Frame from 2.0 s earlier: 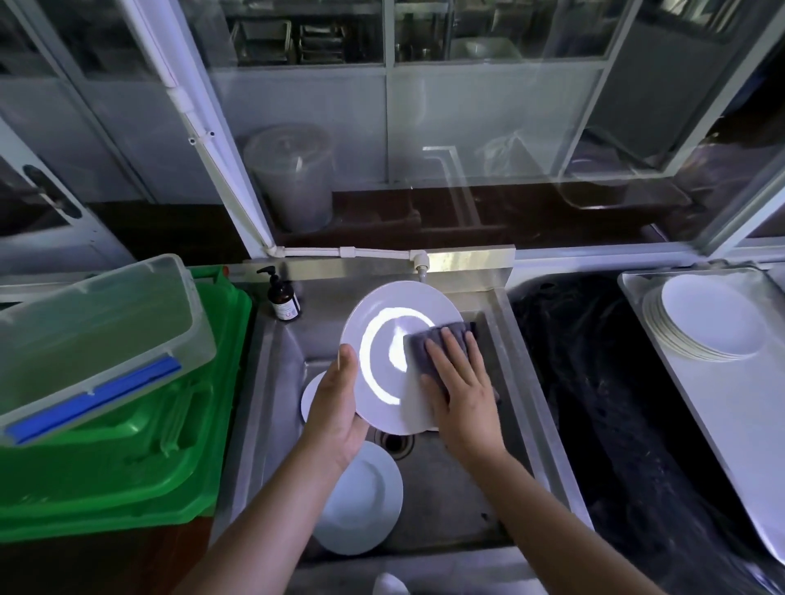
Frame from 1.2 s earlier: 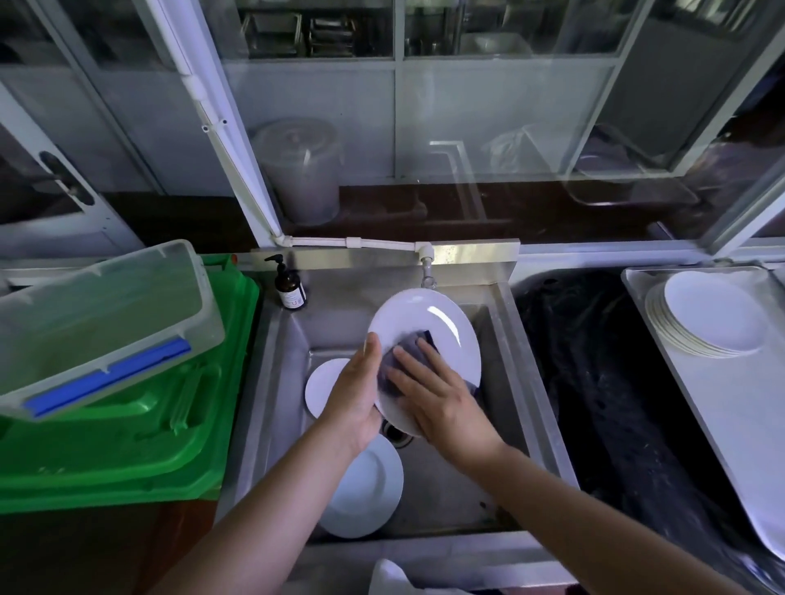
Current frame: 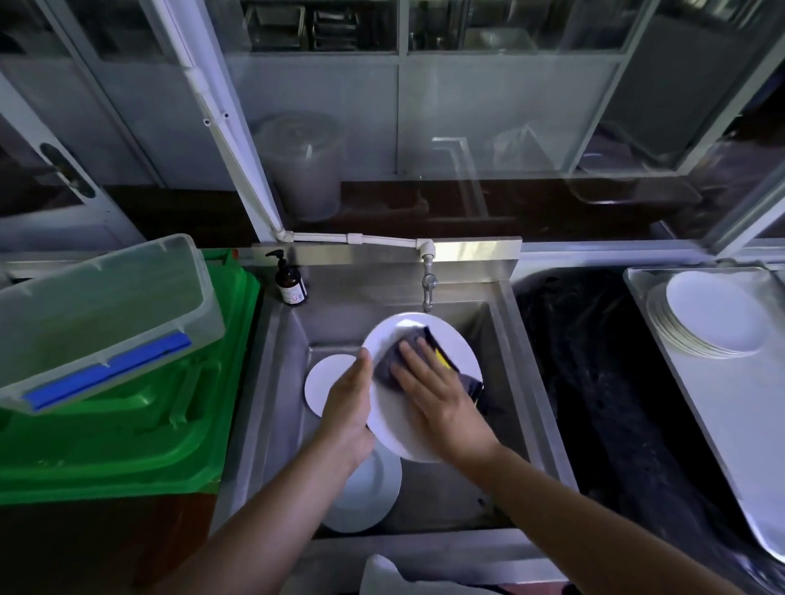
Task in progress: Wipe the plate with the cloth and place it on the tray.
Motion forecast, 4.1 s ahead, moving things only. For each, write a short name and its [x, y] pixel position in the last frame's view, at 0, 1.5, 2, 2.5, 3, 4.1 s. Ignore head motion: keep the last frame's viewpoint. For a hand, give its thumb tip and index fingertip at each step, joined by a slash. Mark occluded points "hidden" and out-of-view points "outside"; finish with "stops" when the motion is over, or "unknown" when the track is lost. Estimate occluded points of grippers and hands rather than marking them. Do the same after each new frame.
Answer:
white plate: [421, 385] [413, 383] [414, 396] [408, 362] [397, 349] [402, 385]
gray cloth with yellow tag: [417, 361] [404, 350] [430, 340] [401, 377] [403, 398] [404, 375]
left hand: [369, 347]/[394, 358] [359, 338]/[391, 350] [373, 353]/[394, 361] [363, 344]/[391, 349] [344, 326]/[365, 335] [350, 354]/[375, 361]
right hand: [408, 390]/[397, 359] [390, 372]/[369, 353] [418, 343]/[419, 320] [389, 400]/[384, 372] [400, 428]/[390, 403] [396, 398]/[390, 373]

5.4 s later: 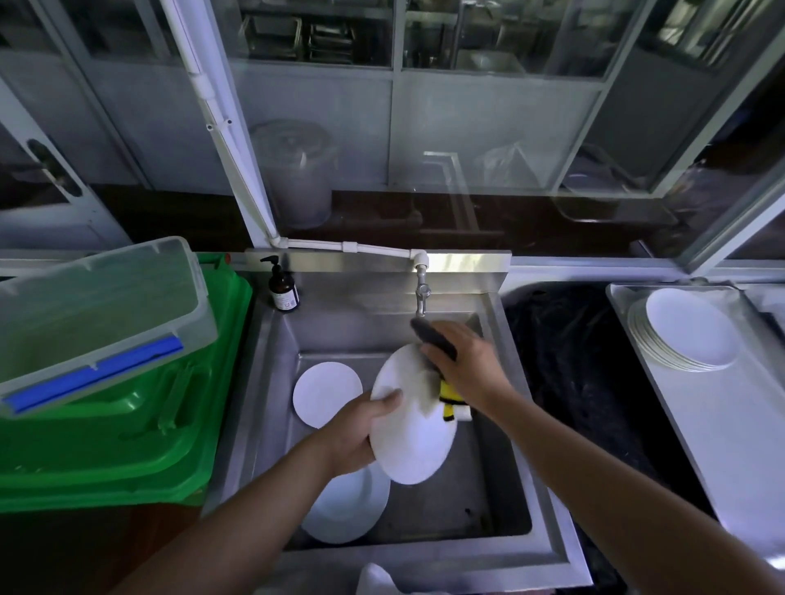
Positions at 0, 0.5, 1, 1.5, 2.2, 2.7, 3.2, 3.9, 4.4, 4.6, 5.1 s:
white plate: [413, 413] [399, 389] [390, 380] [392, 419] [393, 402] [371, 373] [382, 396] [499, 439] [577, 425] [562, 412] [622, 398]
gray cloth with yellow tag: [439, 350] [380, 373] [429, 358] [390, 357] [416, 350] [391, 380] [396, 396] [546, 409] [629, 433] [630, 440] [698, 420]
left hand: [405, 391]/[416, 388] [334, 349]/[393, 359] [342, 355]/[385, 356] [365, 376]/[395, 378] [347, 369]/[382, 371] [321, 354]/[360, 353] [344, 377]/[374, 381] [518, 431]/[502, 430] [577, 403]/[589, 414] [563, 393]/[563, 403] [622, 407]/[611, 399]
right hand: [425, 346]/[425, 322] [363, 398]/[354, 384] [425, 376]/[420, 353] [376, 380]/[373, 346] [407, 342]/[411, 321] [371, 397]/[380, 363] [398, 418]/[395, 390] [549, 433]/[538, 390] [626, 462]/[605, 427] [637, 512]/[616, 451] [703, 450]/[684, 418]

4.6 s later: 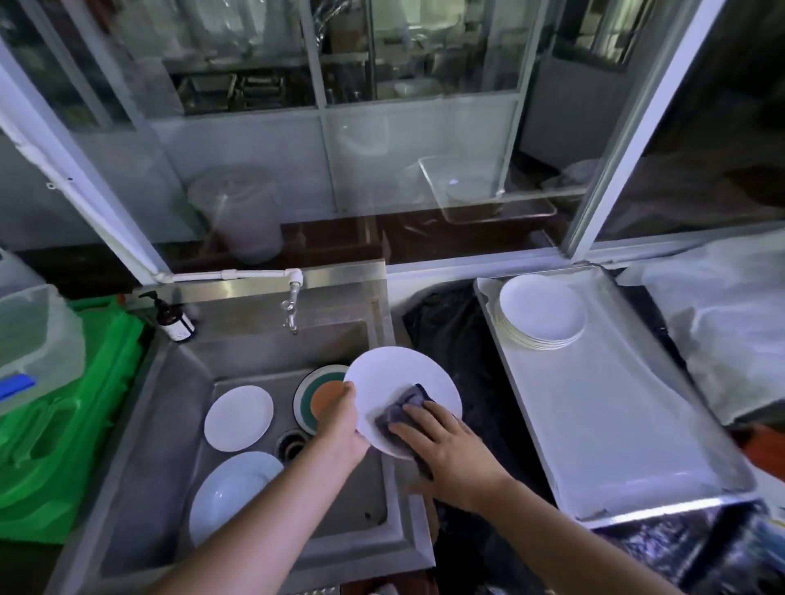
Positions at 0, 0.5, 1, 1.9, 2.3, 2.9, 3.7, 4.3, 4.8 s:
white plate: [402, 401] [464, 379] [518, 325] [541, 306] stops
gray cloth with yellow tag: [407, 415] [481, 390] [574, 365] [602, 374] [593, 377] [454, 397] [293, 439] [273, 450] [282, 453]
left hand: [356, 379]/[370, 390] [424, 387]/[425, 382] [497, 335]/[493, 320] [538, 313]/[537, 309] [528, 323]/[526, 328] [401, 394]/[407, 400] [198, 493]/[194, 494] [200, 457]/[205, 460] [222, 434]/[225, 436]
right hand: [407, 480]/[394, 426] [487, 417]/[467, 389] [585, 390]/[575, 359] [606, 389]/[604, 369] [597, 396]/[595, 372] [460, 421]/[451, 388] [296, 448]/[285, 429] [284, 478]/[271, 457] [285, 470]/[279, 453]

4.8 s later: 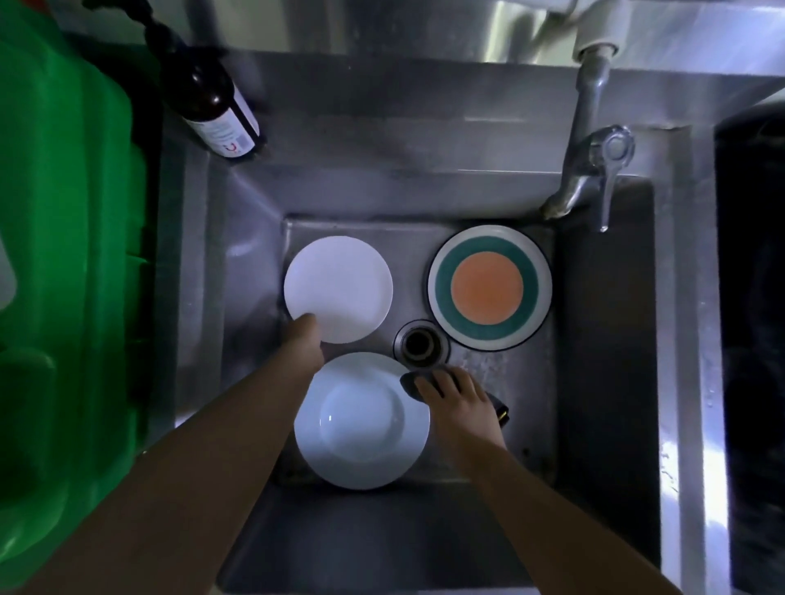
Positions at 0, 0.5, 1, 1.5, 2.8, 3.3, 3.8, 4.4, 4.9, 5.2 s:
white plate: [337, 288] [341, 283] [376, 311] [593, 435] [653, 563] [675, 554] outside outside outside outside
gray cloth with yellow tag: [434, 389] [441, 399] [500, 434] [625, 510] outside outside outside outside outside outside
left hand: [318, 323]/[315, 315] [336, 307]/[331, 306] [352, 333]/[343, 308] [534, 539]/[550, 471] outside outside outside outside unknown
right hand: [443, 420]/[428, 388] [453, 428]/[440, 395] [509, 478]/[494, 434] [639, 553]/[627, 498] outside outside outside outside outside outside

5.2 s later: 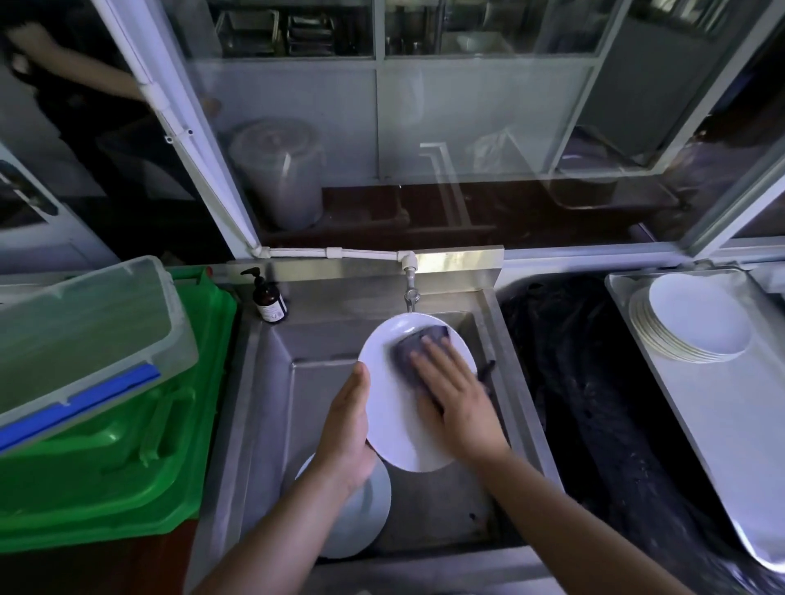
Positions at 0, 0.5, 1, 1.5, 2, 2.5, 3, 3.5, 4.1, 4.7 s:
white plate: [417, 390] [414, 380] [416, 368] [414, 376] [416, 388] [405, 370] [405, 374] [403, 367] [414, 394] [425, 404]
gray cloth with yellow tag: [420, 356] [448, 357] [419, 395] [402, 417] [399, 424] [400, 409] [406, 405] [410, 390] [436, 367] [405, 383]
left hand: [366, 364]/[398, 362] [363, 362]/[397, 359] [367, 355]/[399, 357] [358, 359]/[400, 371] [361, 359]/[404, 383] [352, 341]/[380, 357] [360, 342]/[378, 358] [347, 338]/[368, 349] [363, 367]/[382, 369] [377, 371]/[396, 376]
right hand: [424, 384]/[417, 350] [432, 380]/[441, 344] [401, 432]/[406, 393] [398, 452]/[389, 420] [405, 462]/[383, 439] [406, 444]/[383, 415] [408, 436]/[391, 411] [409, 422]/[391, 395] [434, 384]/[426, 359] [398, 399]/[392, 372]

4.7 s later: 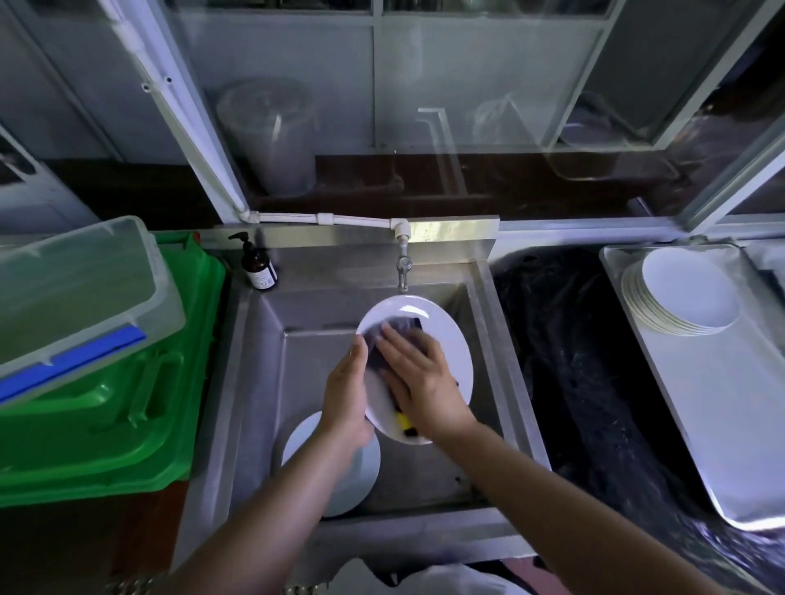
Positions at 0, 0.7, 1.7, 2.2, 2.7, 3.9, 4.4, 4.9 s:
white plate: [413, 368] [393, 364] [398, 362] [398, 390] [406, 369] [402, 353] [404, 387] [392, 371]
gray cloth with yellow tag: [394, 347] [410, 319] [415, 367] [433, 323] [382, 324] [451, 328] [430, 331] [445, 337]
left hand: [365, 334]/[385, 341] [340, 338]/[360, 338] [384, 364]/[374, 330] [403, 373]/[410, 369] [337, 322]/[400, 330] [369, 333]/[401, 339] [369, 360]/[395, 364] [348, 346]/[386, 348]
right hand: [386, 362]/[381, 337] [402, 334]/[402, 307] [431, 371]/[416, 360] [429, 335]/[429, 300] [380, 350]/[374, 330] [446, 313]/[457, 297] [429, 312]/[425, 298] [442, 323]/[440, 309]

